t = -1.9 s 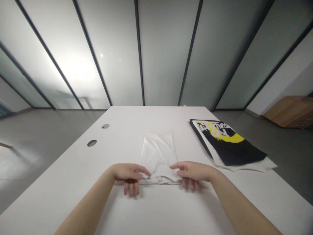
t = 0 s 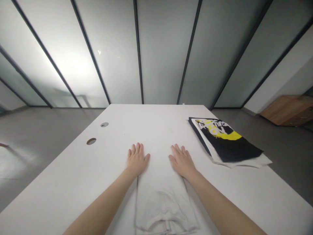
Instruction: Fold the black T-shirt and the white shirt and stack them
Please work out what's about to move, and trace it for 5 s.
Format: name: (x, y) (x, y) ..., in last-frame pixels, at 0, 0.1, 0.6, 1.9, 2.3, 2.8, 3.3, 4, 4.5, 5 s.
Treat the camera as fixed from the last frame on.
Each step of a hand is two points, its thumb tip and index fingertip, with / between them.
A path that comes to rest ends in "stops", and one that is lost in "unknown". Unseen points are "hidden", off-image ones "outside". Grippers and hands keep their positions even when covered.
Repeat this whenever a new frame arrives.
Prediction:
white T-shirt: (161, 187) (161, 188) (161, 187) (161, 185) (161, 186) (160, 183) (159, 184) (158, 178) (162, 174) (165, 168)
left hand: (148, 155)/(143, 146) (147, 155)/(142, 147) (145, 149)/(144, 146) (145, 147)/(140, 150) (145, 148)/(142, 152) (143, 147)/(139, 144) (144, 150)/(146, 145) (142, 148)/(143, 141) (158, 169)/(162, 162) (159, 178)/(162, 164)
right hand: (169, 157)/(171, 148) (171, 156)/(173, 149) (171, 151)/(172, 146) (173, 149)/(172, 152) (172, 150)/(171, 151) (174, 149)/(173, 143) (168, 153)/(173, 150) (172, 150)/(170, 148) (172, 151)/(169, 147) (178, 164)/(173, 164)

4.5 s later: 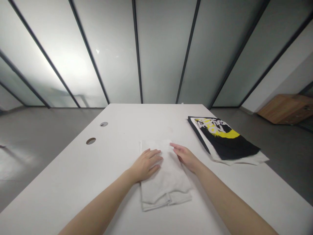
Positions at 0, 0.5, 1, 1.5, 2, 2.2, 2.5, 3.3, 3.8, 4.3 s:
white T-shirt: (162, 172) (165, 167) (166, 149) (164, 146) (163, 145) (162, 145) (162, 146) (162, 148) (162, 149) (162, 167)
left hand: (158, 167)/(162, 160) (159, 176)/(163, 162) (158, 173)/(161, 161) (158, 165)/(155, 157) (149, 153)/(152, 152) (149, 150)/(149, 152) (150, 147)/(143, 146) (149, 151)/(148, 151) (149, 163)/(148, 162) (160, 164)/(157, 171)
right hand: (172, 149)/(169, 145) (178, 162)/(173, 162) (181, 148)/(176, 146) (182, 149)/(180, 146) (177, 153)/(173, 147) (174, 151)/(172, 147) (174, 154)/(173, 145) (172, 156)/(170, 155) (175, 167)/(171, 161) (168, 161)/(170, 168)

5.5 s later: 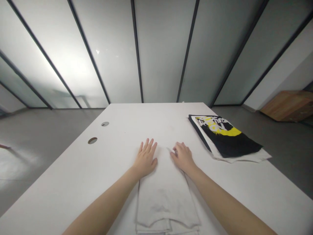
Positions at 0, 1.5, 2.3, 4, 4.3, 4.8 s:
white T-shirt: (164, 187) (154, 162) (153, 167) (218, 134) stops
left hand: (154, 159)/(157, 144) (136, 149)/(136, 149) (137, 150)/(136, 148) (136, 147)/(135, 149) (136, 146)/(135, 149) (151, 156)/(149, 145)
right hand: (172, 153)/(172, 151) (172, 147)/(166, 149) (165, 155)/(160, 158) unknown

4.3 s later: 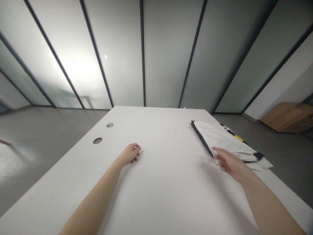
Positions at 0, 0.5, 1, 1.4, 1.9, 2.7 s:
left hand: (141, 148)/(140, 151) (155, 159)/(154, 148) stops
right hand: (213, 151)/(213, 149) (167, 156)/(166, 147) stops

